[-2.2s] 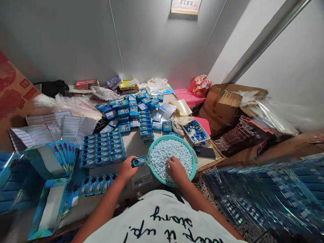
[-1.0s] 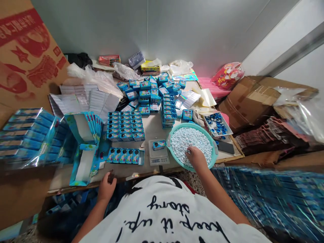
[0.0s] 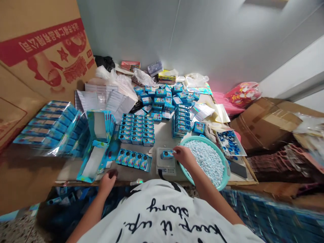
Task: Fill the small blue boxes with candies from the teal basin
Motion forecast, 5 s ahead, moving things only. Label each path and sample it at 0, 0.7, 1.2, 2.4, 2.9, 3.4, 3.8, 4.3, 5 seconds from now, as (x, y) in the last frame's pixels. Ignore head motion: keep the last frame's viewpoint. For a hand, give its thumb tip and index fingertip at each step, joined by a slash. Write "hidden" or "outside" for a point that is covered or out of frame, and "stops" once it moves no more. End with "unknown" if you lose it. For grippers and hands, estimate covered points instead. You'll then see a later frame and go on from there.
right hand: (175, 153)/(172, 152) (167, 155)/(164, 149) (191, 161)/(189, 157) (167, 154)/(165, 152) (167, 156)/(165, 153) (184, 155)/(178, 149) (190, 160)/(188, 157) (192, 161)/(191, 161) (169, 153)/(166, 153)

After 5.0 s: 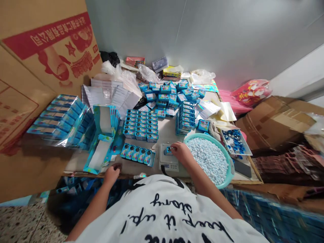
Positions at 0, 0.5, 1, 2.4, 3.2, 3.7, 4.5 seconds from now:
right hand: (173, 149)/(170, 148) (177, 150)/(173, 148) (191, 160)/(191, 155) (168, 148)/(167, 146) (172, 150)/(169, 148) (180, 147)/(174, 145) (164, 140)/(165, 139)

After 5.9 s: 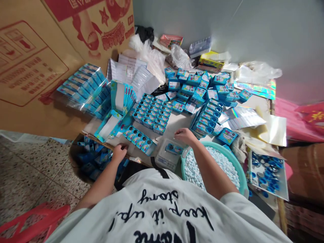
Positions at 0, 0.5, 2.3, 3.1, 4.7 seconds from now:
right hand: (174, 138)/(175, 136) (177, 145)/(175, 144) (172, 114)/(174, 115) (169, 111)/(169, 112) (168, 159)/(165, 153)

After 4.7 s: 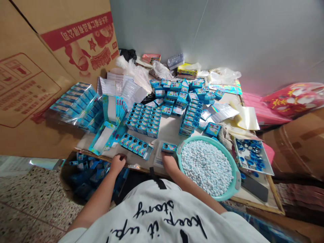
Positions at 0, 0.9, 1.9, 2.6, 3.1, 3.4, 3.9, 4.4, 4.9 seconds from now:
right hand: (166, 159)/(162, 154) (163, 157)/(161, 157) (187, 161)/(186, 156) (180, 148)/(178, 150) (167, 147)/(165, 144) (171, 146)/(167, 143) (186, 158)/(185, 154) (187, 159)/(186, 159) (190, 159)/(188, 161)

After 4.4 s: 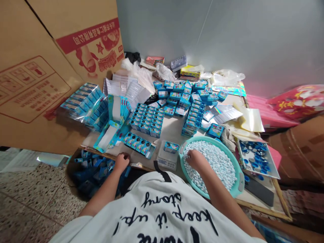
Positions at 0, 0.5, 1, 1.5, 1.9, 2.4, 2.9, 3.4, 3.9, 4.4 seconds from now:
right hand: (189, 159)/(188, 159) (192, 159)/(190, 161) (192, 160)/(190, 160) (186, 153)/(185, 154) (170, 146)/(167, 145) (184, 149)/(181, 144) (187, 160)/(183, 156) (186, 159)/(183, 158) (188, 159)/(185, 158) (187, 160)/(185, 156)

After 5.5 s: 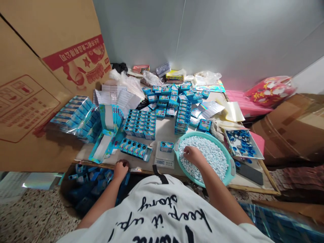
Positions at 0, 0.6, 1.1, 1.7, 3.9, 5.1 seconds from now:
small blue candy box: (167, 146) (167, 146) (167, 146) (167, 146) (199, 160) (185, 146)
left hand: (127, 163)/(128, 163) (127, 163)/(128, 163) (127, 164)/(128, 164) (127, 163)/(128, 163) (203, 140)/(211, 148) (185, 143)/(185, 136)
right hand: (186, 154)/(184, 153) (186, 154)/(185, 157) (168, 143)/(167, 144) (185, 147)/(182, 147) (208, 150)/(200, 149) (185, 150)/(187, 137)

